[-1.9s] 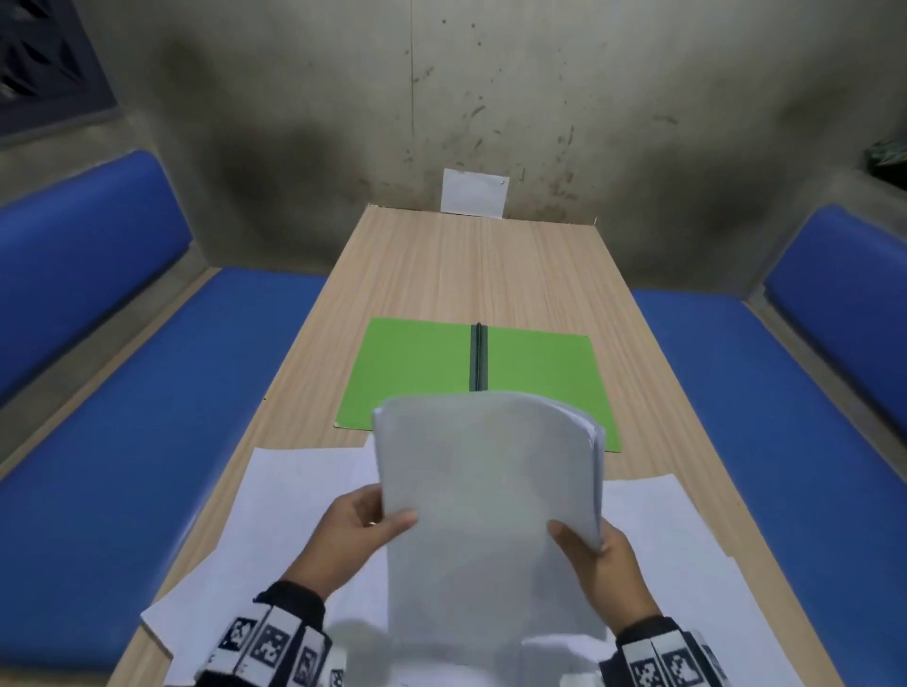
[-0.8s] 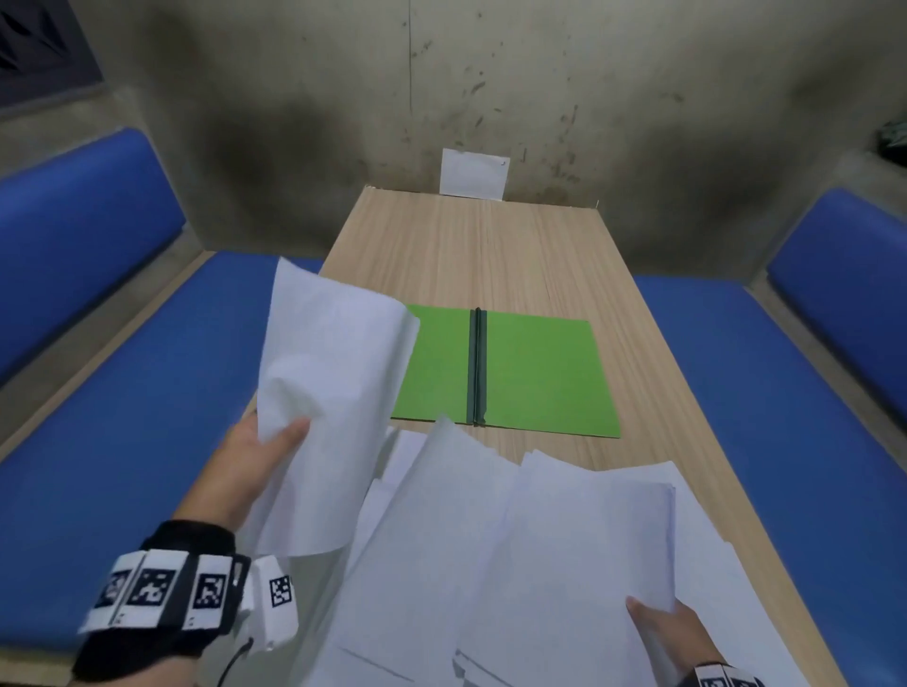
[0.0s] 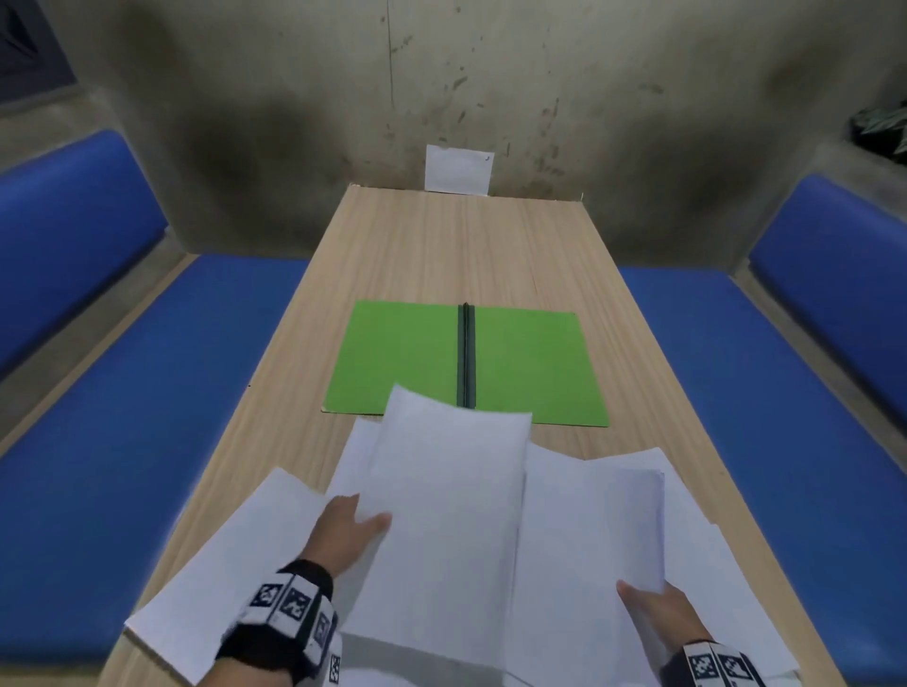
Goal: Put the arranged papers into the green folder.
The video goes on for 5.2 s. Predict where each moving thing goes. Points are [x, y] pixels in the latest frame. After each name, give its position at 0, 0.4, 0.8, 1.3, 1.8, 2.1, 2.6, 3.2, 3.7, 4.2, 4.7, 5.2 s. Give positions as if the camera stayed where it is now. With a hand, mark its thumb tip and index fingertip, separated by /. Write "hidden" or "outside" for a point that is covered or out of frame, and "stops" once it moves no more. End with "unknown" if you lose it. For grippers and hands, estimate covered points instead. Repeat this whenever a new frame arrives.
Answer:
stack of white papers: [584, 564] [581, 563] [590, 569] [583, 560] [581, 562] [566, 562] [565, 562] [564, 559] [612, 495] [481, 471] [466, 427] [462, 477]
loose white sheets: [439, 524] [437, 550] [454, 500] [461, 516] [437, 470] [375, 513] [369, 535] [376, 523] hidden hidden hidden hidden
left hand: [391, 509]/[385, 507] [385, 541]/[365, 494] [341, 483]/[351, 480] [412, 532]/[416, 513] [372, 495]/[380, 485] [306, 477]/[317, 459] [308, 533]/[339, 520] [320, 504]/[320, 499] [376, 451]/[380, 421] [407, 456]/[406, 440] [405, 466]/[385, 453] [387, 402]/[385, 403]
right hand: [616, 591]/[628, 592] [616, 586]/[627, 588] [616, 588]/[626, 590] [616, 588]/[625, 589] [620, 588]/[628, 589] [618, 589]/[628, 590] [616, 589]/[629, 589] [619, 588]/[628, 588] [614, 506]/[614, 503] [562, 491]/[554, 489] [539, 473]/[536, 469] [552, 400]/[549, 406]

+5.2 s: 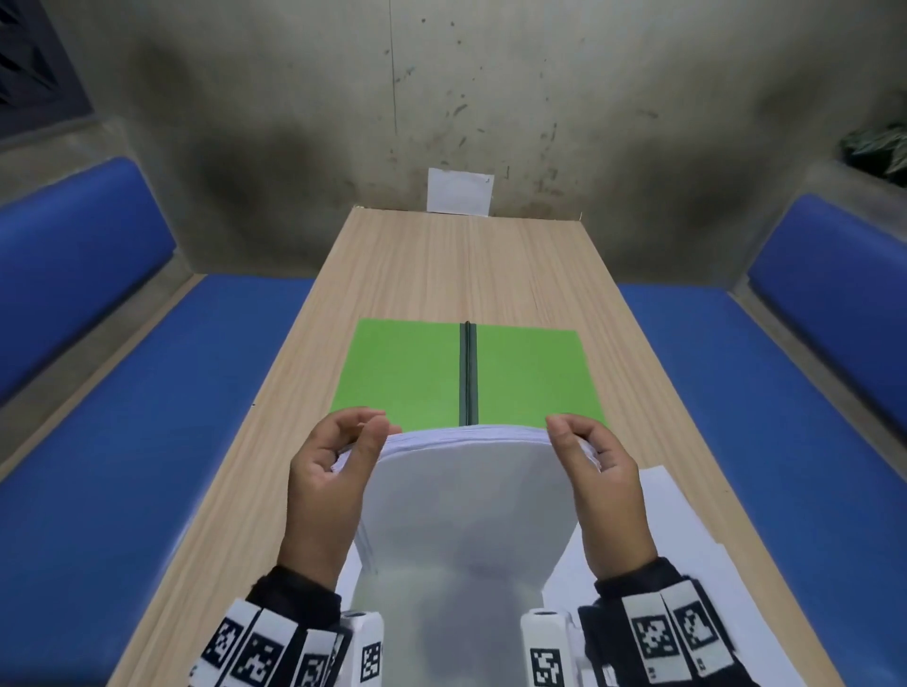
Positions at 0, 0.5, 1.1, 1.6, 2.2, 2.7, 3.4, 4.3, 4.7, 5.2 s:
stack of white papers: [465, 496] [470, 507] [358, 517] [382, 562] [373, 505] [390, 475] [414, 538] [415, 571] [375, 510] [360, 564]
loose white sheets: [687, 552] [687, 552] [607, 570] [589, 582] [586, 592] [582, 597] [597, 585] [591, 585] [599, 588] [608, 576]
left hand: [391, 422]/[389, 423] [419, 530]/[413, 517] [313, 520]/[313, 514] [328, 561]/[318, 552] [311, 495]/[300, 445] [334, 465]/[323, 461] [346, 567]/[353, 527] [369, 570]/[359, 552] [331, 521]/[347, 516] [311, 564]/[328, 569]
right hand: [552, 419]/[550, 425] [502, 541]/[514, 536] [694, 608]/[750, 615] [679, 611]/[674, 624] [704, 626]/[696, 616] [676, 611]/[695, 598] [567, 522]/[566, 530] [642, 591]/[674, 593] [655, 595]/[681, 589] [674, 560]/[668, 544]

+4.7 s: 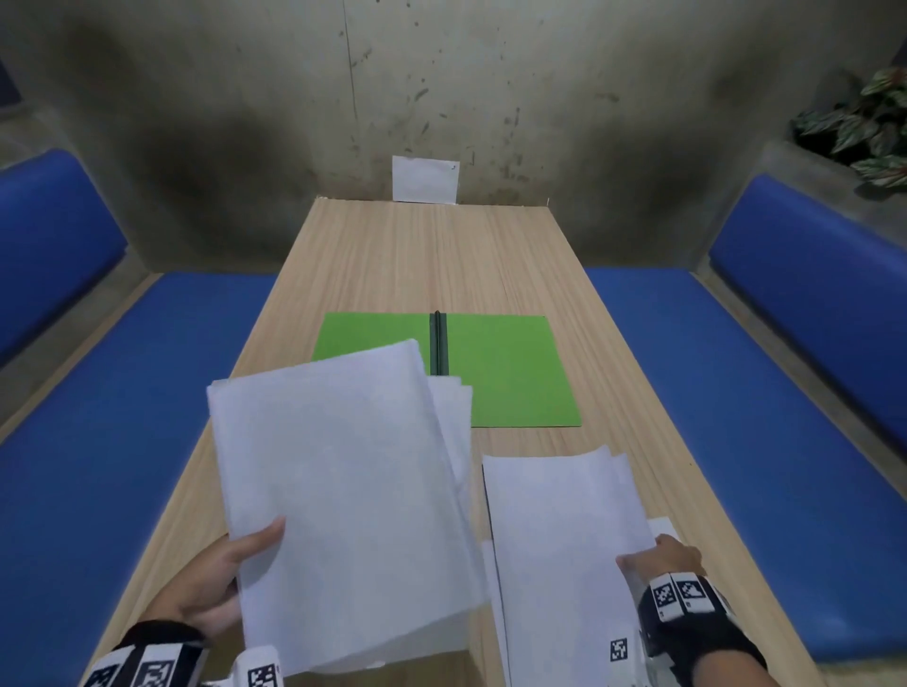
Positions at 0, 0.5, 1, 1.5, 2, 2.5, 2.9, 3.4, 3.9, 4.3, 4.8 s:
stack of white papers: [343, 507] [332, 562] [338, 564] [348, 567] [325, 561] [395, 555] [381, 538] [298, 496] [374, 505] [429, 454] [431, 501]
loose white sheets: [567, 567] [575, 554] [550, 600] [549, 562] [435, 484] hidden hidden hidden hidden hidden hidden
left hand: [296, 521]/[314, 514] [281, 566]/[299, 570] [286, 575]/[295, 568] [287, 575]/[286, 555] [332, 567]/[331, 548] [355, 578]/[353, 559] [326, 568]/[336, 558] [250, 532]/[275, 518] [310, 515]/[287, 498] [341, 494]/[336, 475] [338, 455]/[351, 438]
right hand: [625, 569]/[649, 561] [641, 534]/[636, 519] [572, 573]/[563, 553] [595, 509]/[593, 505] [483, 461]/[480, 443] [456, 522]/[466, 509] [482, 452]/[466, 494] [433, 557]/[434, 559] [458, 473]/[429, 481] [493, 487]/[480, 475] [546, 429]/[501, 443]

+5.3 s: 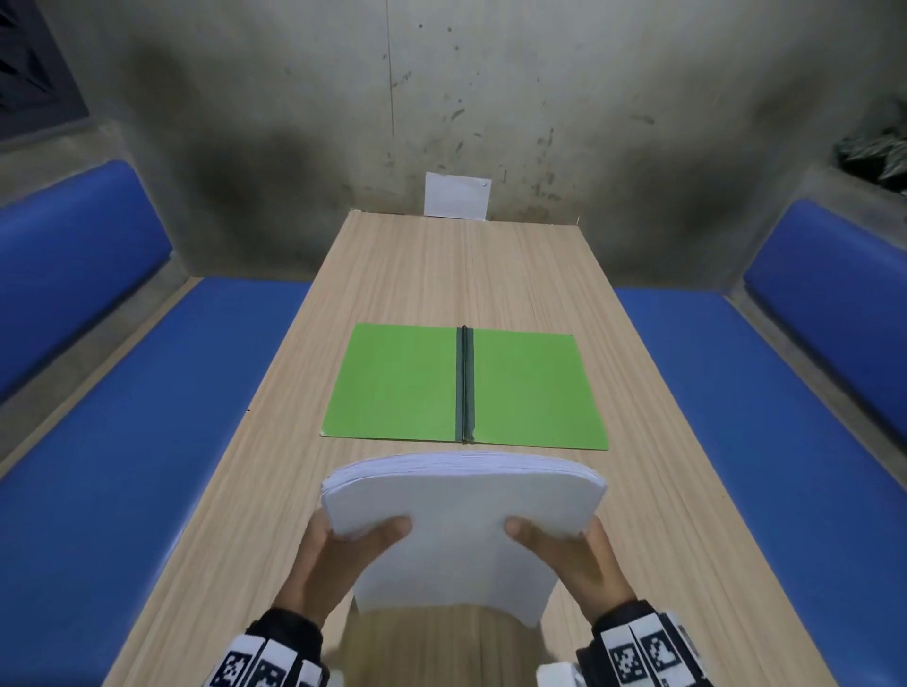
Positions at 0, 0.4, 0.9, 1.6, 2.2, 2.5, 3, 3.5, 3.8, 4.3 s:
stack of white papers: [461, 531] [464, 533] [452, 521] [463, 500] [469, 515] [466, 516] [463, 509] [471, 513] [474, 513] [479, 502]
left hand: [405, 528]/[397, 474] [415, 534]/[406, 489] [413, 495]/[397, 376] [367, 491]/[373, 491] [363, 500]/[367, 461] [354, 468]/[363, 475] [378, 496]/[350, 462] [379, 514]/[363, 480] [372, 483]/[375, 478] [389, 481]/[382, 479]
right hand: [511, 537]/[509, 507] [506, 546]/[511, 524] [504, 505]/[533, 527] [543, 514]/[546, 471] [588, 481]/[565, 490] [576, 474]/[572, 495] [547, 519]/[549, 508] [563, 503]/[581, 482] [592, 474]/[576, 501] [563, 508]/[570, 499]

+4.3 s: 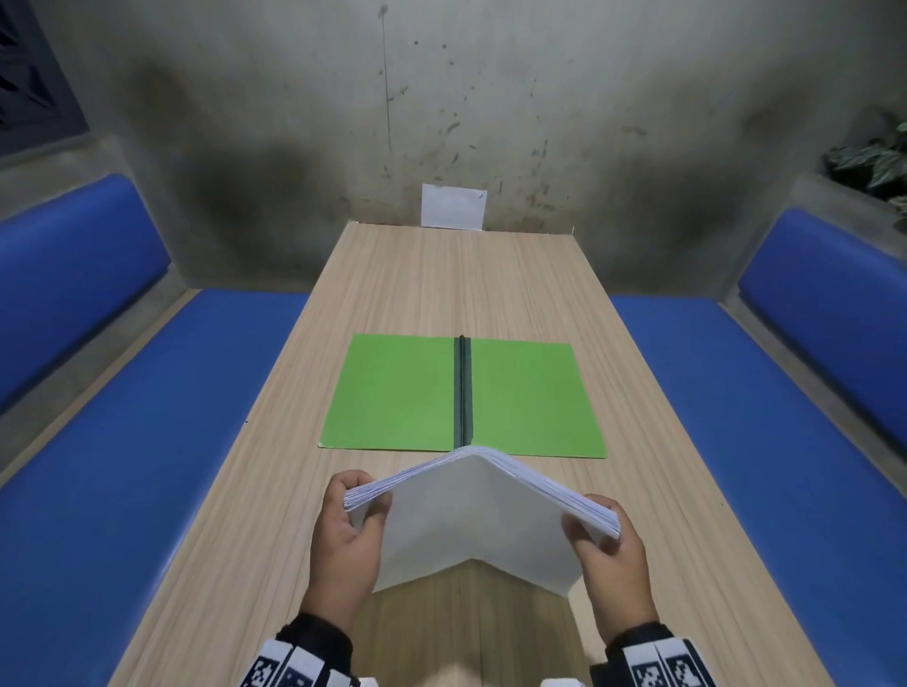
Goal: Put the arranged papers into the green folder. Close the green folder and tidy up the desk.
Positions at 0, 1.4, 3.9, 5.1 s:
green folder: [462, 395] [462, 395] hidden [450, 552]
stack of white papers: [478, 513] [485, 544] hidden [533, 549]
left hand: [387, 492]/[380, 490] [413, 505]/[432, 498] unknown

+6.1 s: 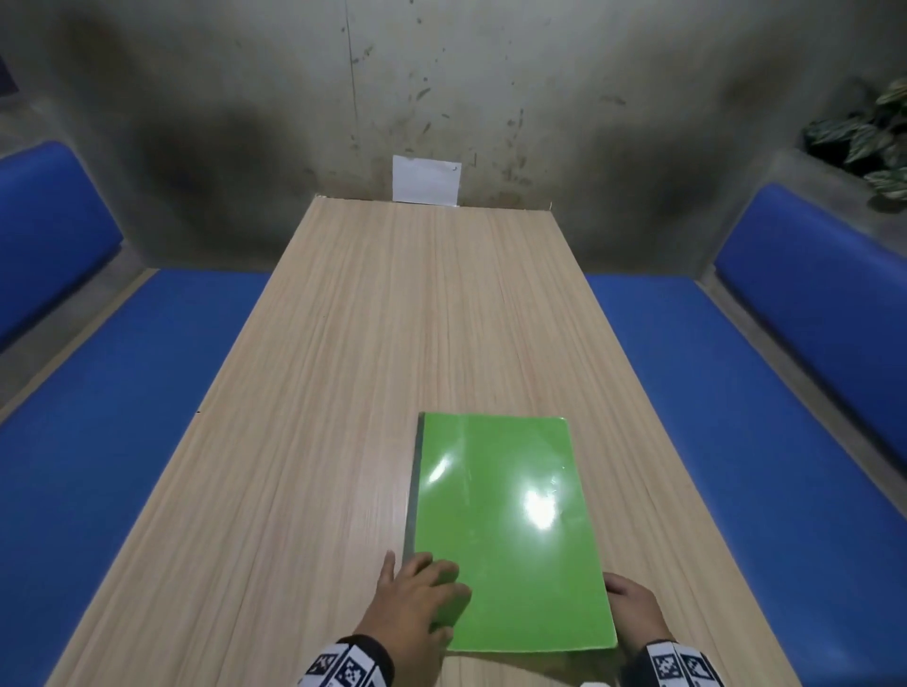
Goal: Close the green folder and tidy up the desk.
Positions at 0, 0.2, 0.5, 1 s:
green folder: [507, 530] [509, 533] [502, 531] [530, 501]
left hand: [456, 627]/[475, 584] [458, 626]/[480, 582] [419, 572]/[397, 537] [452, 559]/[443, 546]
right hand: [579, 600]/[574, 585] [607, 573]/[600, 570] [565, 586]/[599, 582] [606, 558]/[613, 543]

